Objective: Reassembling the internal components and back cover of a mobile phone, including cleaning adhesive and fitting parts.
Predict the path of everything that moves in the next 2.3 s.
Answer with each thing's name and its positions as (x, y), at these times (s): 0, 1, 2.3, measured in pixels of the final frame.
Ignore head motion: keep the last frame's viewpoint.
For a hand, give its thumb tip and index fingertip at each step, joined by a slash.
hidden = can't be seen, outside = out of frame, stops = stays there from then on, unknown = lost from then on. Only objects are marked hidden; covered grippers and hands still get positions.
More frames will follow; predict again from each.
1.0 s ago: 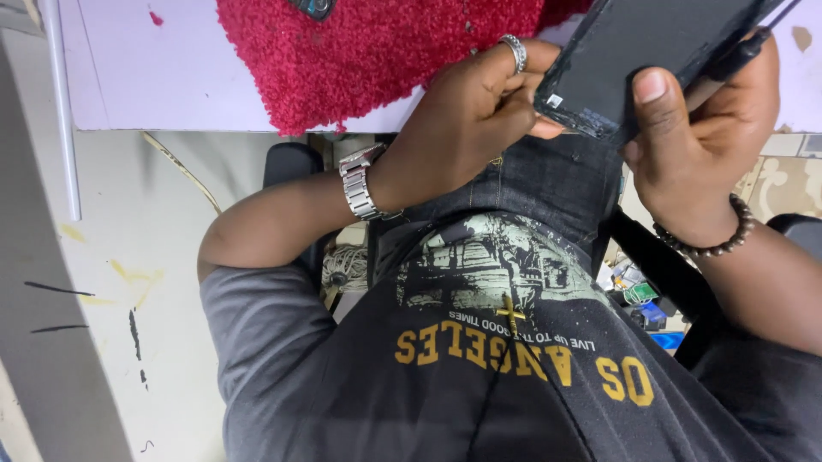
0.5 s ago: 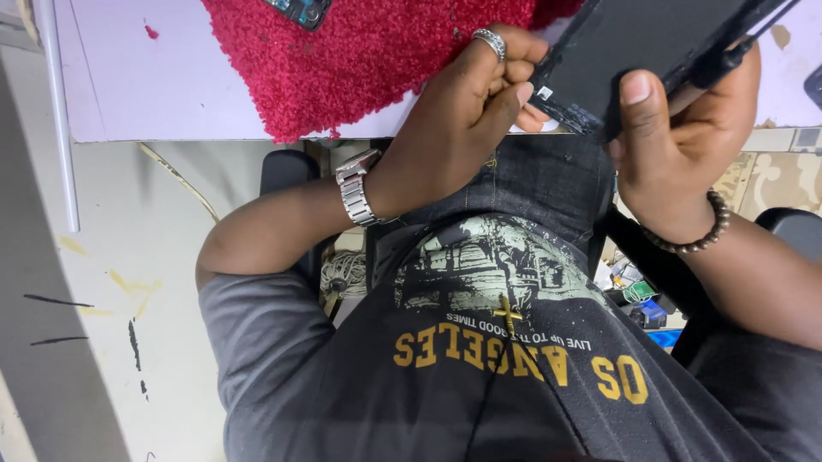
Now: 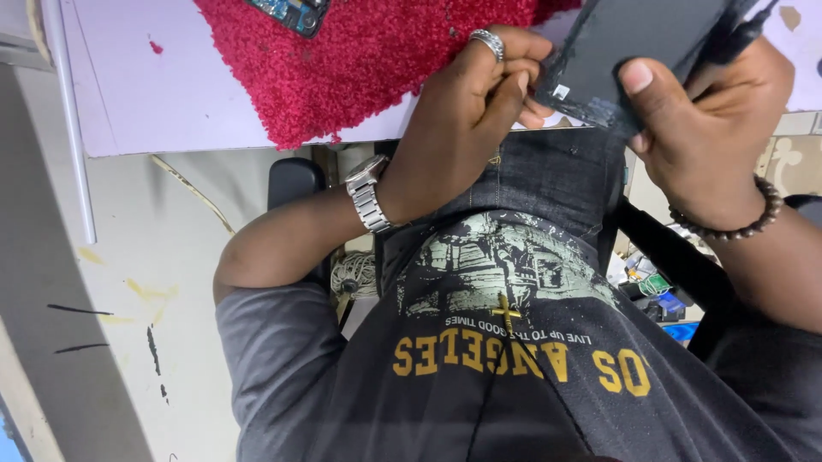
black phone back cover: (646, 31) (651, 18) outside
small black-tipped screwdriver: (730, 47) (696, 72) (698, 87)
right hand: (619, 62)/(667, 134) (612, 75)/(662, 132) (630, 92)/(645, 120)

